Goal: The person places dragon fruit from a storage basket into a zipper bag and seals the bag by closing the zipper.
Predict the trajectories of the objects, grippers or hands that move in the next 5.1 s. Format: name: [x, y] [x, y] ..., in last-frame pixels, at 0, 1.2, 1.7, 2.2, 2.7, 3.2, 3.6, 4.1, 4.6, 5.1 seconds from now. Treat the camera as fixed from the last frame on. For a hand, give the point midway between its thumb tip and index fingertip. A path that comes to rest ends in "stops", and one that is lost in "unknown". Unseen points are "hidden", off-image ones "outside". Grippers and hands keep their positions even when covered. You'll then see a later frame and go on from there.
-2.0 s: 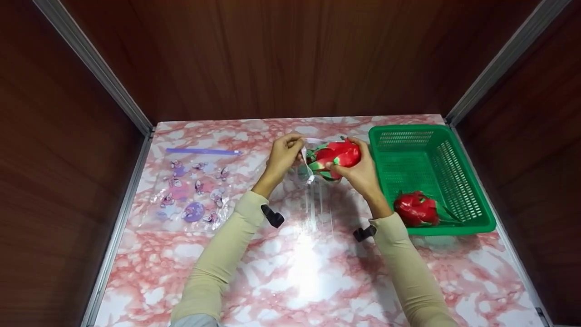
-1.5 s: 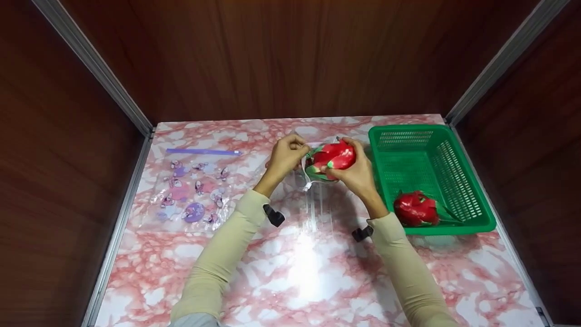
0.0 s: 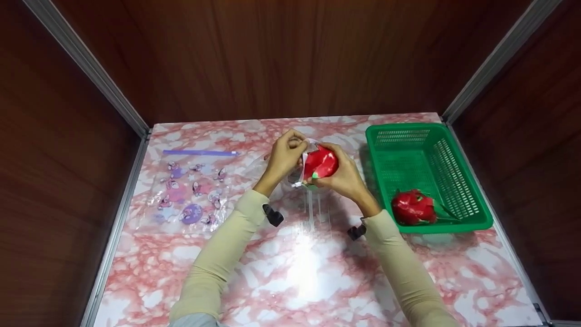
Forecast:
red dragon fruit: [319, 163] [323, 160] [323, 160] [317, 163] [308, 167] [303, 169] [300, 168] [297, 168] [293, 169] [283, 165]
left hand: [312, 139] [321, 141] [320, 140] [318, 139] [317, 141] [312, 139] [305, 136] [300, 134] [295, 133] [285, 130]
right hand: [320, 159] [325, 152] [326, 153] [320, 159] [310, 165] [307, 167] [313, 159] [332, 143] [319, 149] [326, 142]

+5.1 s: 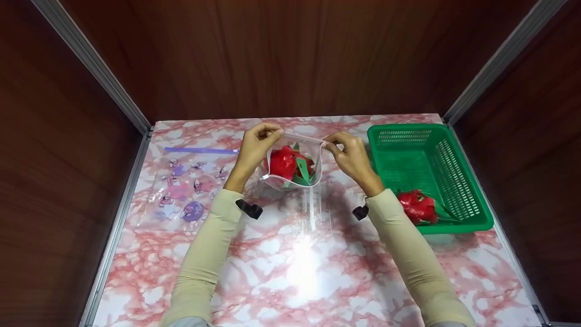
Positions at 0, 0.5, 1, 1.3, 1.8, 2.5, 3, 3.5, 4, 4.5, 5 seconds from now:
clear zipper bag with pink seal: [294, 165] [298, 166] [300, 168] [300, 167] [302, 171] [299, 180] [305, 176] [307, 179] [309, 179] stops
red dragon fruit: [285, 163] [286, 166] [290, 169] [290, 168] [286, 165] [284, 176] [290, 169] [294, 177] [295, 177] [299, 173] [301, 174]
red dragon fruit: [306, 168] [308, 166] [311, 165] [310, 164] [310, 185] [308, 197] [313, 192] [315, 197] [317, 197] stops
left hand: [287, 129] [286, 136] [283, 175] [281, 182] [270, 162] [263, 152] [270, 148] [274, 149] [276, 152] [281, 152] [284, 152]
right hand: [328, 141] [336, 136] [337, 134] [337, 133] [344, 130] [353, 139] [360, 139] [363, 144] [365, 144] [361, 128] [324, 119]

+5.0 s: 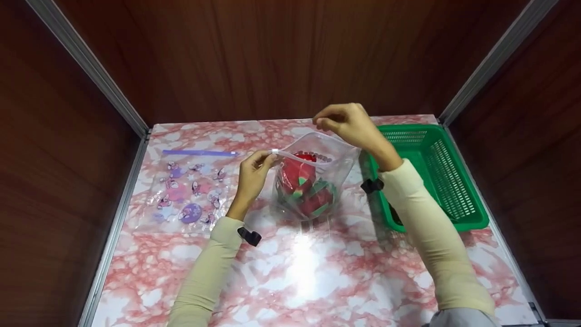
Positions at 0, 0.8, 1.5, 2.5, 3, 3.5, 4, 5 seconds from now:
right hand: [320, 120] [289, 125] [277, 143] [279, 146] [280, 146] [287, 148] [293, 150] [297, 153]

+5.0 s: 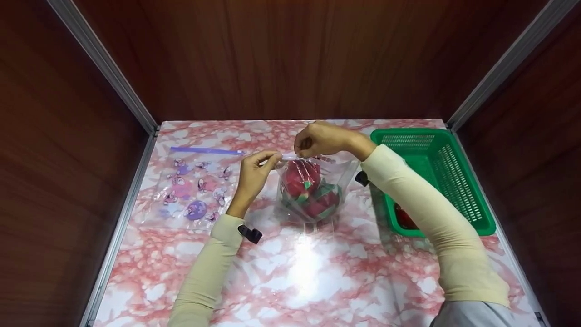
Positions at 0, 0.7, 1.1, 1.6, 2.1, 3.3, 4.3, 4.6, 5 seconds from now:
left hand: [286, 152] [281, 152] [276, 154] [274, 155] [270, 156] [265, 156] stops
right hand: [304, 153] [312, 155] [317, 156] [321, 157] [330, 155] [347, 154] [359, 152] [359, 152] [357, 148]

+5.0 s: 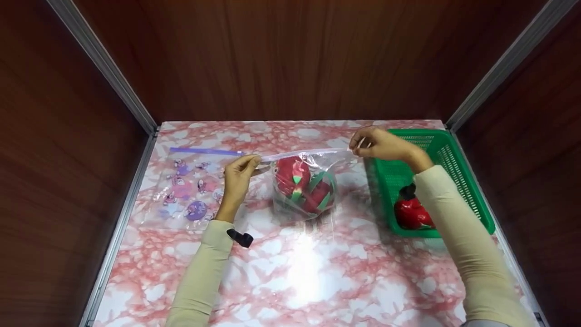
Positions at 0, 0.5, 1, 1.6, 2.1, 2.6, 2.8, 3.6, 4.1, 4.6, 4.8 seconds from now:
red dragon fruit: [292, 177] [290, 177] [287, 176] [288, 176] [291, 175] [293, 176] [294, 177] [295, 177] [296, 171] [298, 167] [294, 164]
left hand: [265, 155] [266, 155] [263, 155] [261, 154] [274, 163] [293, 174] [293, 176] [288, 176] [291, 173] stops
right hand: [356, 148] [342, 157] [326, 173] [324, 180] [324, 183] [327, 188] [325, 186] [325, 185] [329, 176] [333, 171] [334, 171]

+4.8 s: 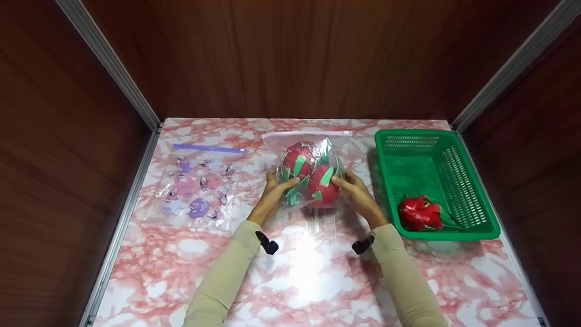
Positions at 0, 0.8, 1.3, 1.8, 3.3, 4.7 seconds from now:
clear zipper bag with pink seal: [309, 170] [318, 158] [318, 150] [314, 145] stops
red dragon fruit: [298, 163] [307, 148] [308, 142] [303, 138] [302, 140] [301, 142]
red dragon fruit: [323, 183] [328, 172] [327, 166] [324, 158] stops
left hand: [294, 169] [300, 158] [302, 152] [301, 147] [301, 147] [296, 150]
right hand: [337, 171] [344, 159] [345, 149] [342, 141] [342, 142] [345, 146]

